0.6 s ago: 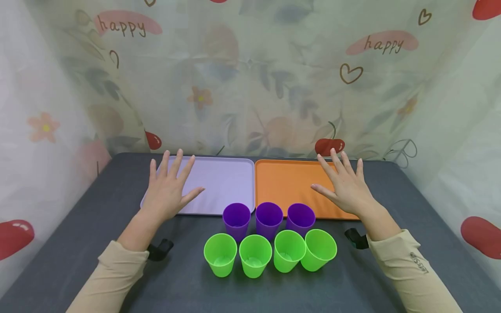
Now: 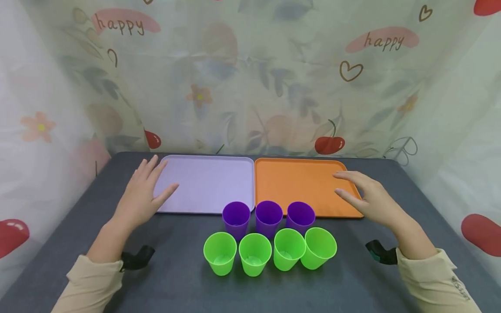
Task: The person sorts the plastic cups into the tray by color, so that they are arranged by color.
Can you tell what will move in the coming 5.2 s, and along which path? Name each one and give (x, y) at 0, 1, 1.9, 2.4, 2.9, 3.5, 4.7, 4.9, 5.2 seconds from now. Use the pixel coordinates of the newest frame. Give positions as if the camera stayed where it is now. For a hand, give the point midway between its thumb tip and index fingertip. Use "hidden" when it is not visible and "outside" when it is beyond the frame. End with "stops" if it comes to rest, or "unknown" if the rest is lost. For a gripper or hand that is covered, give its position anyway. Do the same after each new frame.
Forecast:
green plastic cup: (319, 248) (319, 248) (318, 248) (322, 247) (337, 231) (323, 186) (245, 151) (226, 155) (210, 157)
left hand: (176, 173) (157, 199) stops
right hand: (331, 184) (334, 218) (321, 239) (324, 238) (338, 223) (325, 180) (244, 144) (227, 149) (213, 151)

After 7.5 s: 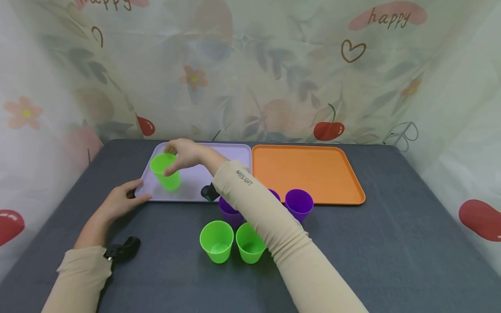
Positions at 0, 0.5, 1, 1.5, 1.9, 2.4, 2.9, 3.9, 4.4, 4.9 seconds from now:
green plastic cup: (284, 242) (284, 242) (284, 242) (284, 242) (284, 242) (284, 242) (284, 242) (284, 239) (284, 242) (288, 231)
right hand: (168, 163) (172, 168) (170, 168) (174, 153) (212, 148) (261, 194) (285, 222) (283, 229) (283, 230) (289, 220)

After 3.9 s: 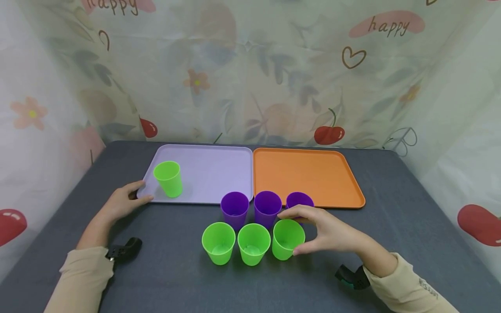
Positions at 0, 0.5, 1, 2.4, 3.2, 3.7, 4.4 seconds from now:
green plastic cup: (287, 239) (287, 241) (292, 230) (279, 189) (249, 163) (229, 157) (208, 162)
right hand: (285, 231) (284, 232) (290, 221) (280, 177) (247, 150) (225, 145) (201, 152)

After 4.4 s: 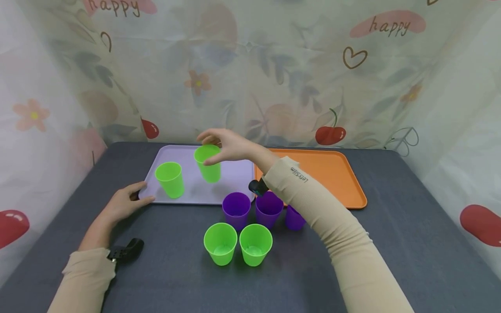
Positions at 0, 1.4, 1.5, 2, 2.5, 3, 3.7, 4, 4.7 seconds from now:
green plastic cup: (209, 163) (201, 175) (201, 175) (200, 176) stops
right hand: (203, 153) (196, 166) (196, 166) (197, 169) (196, 170) (196, 169) (194, 168) (198, 160) (230, 154)

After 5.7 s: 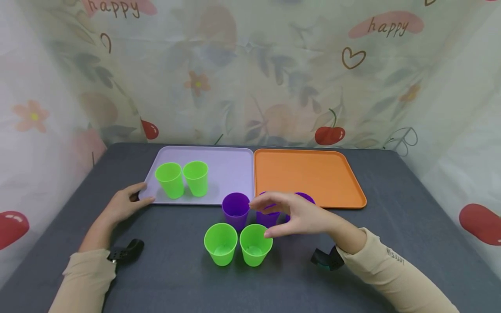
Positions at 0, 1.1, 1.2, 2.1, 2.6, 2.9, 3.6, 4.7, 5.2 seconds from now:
green plastic cup: (255, 244) (255, 245) (255, 245) (255, 245) (257, 241) (259, 236) (263, 197) (254, 156) (246, 155)
right hand: (258, 218) (253, 239) (252, 239) (253, 239) (255, 234) (257, 227) (263, 188) (253, 145) (243, 145)

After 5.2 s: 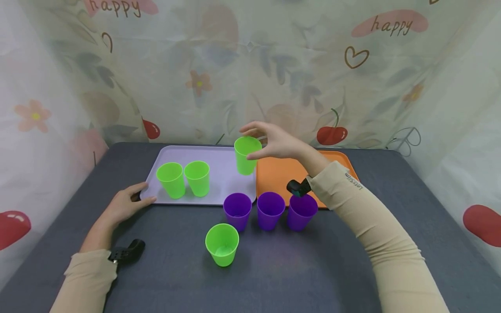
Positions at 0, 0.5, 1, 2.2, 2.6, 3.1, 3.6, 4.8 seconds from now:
green plastic cup: (247, 155) (234, 164) (229, 172) (223, 176) stops
right hand: (244, 145) (230, 154) (224, 162) (220, 165) (219, 166) (225, 151) (236, 146) (224, 228)

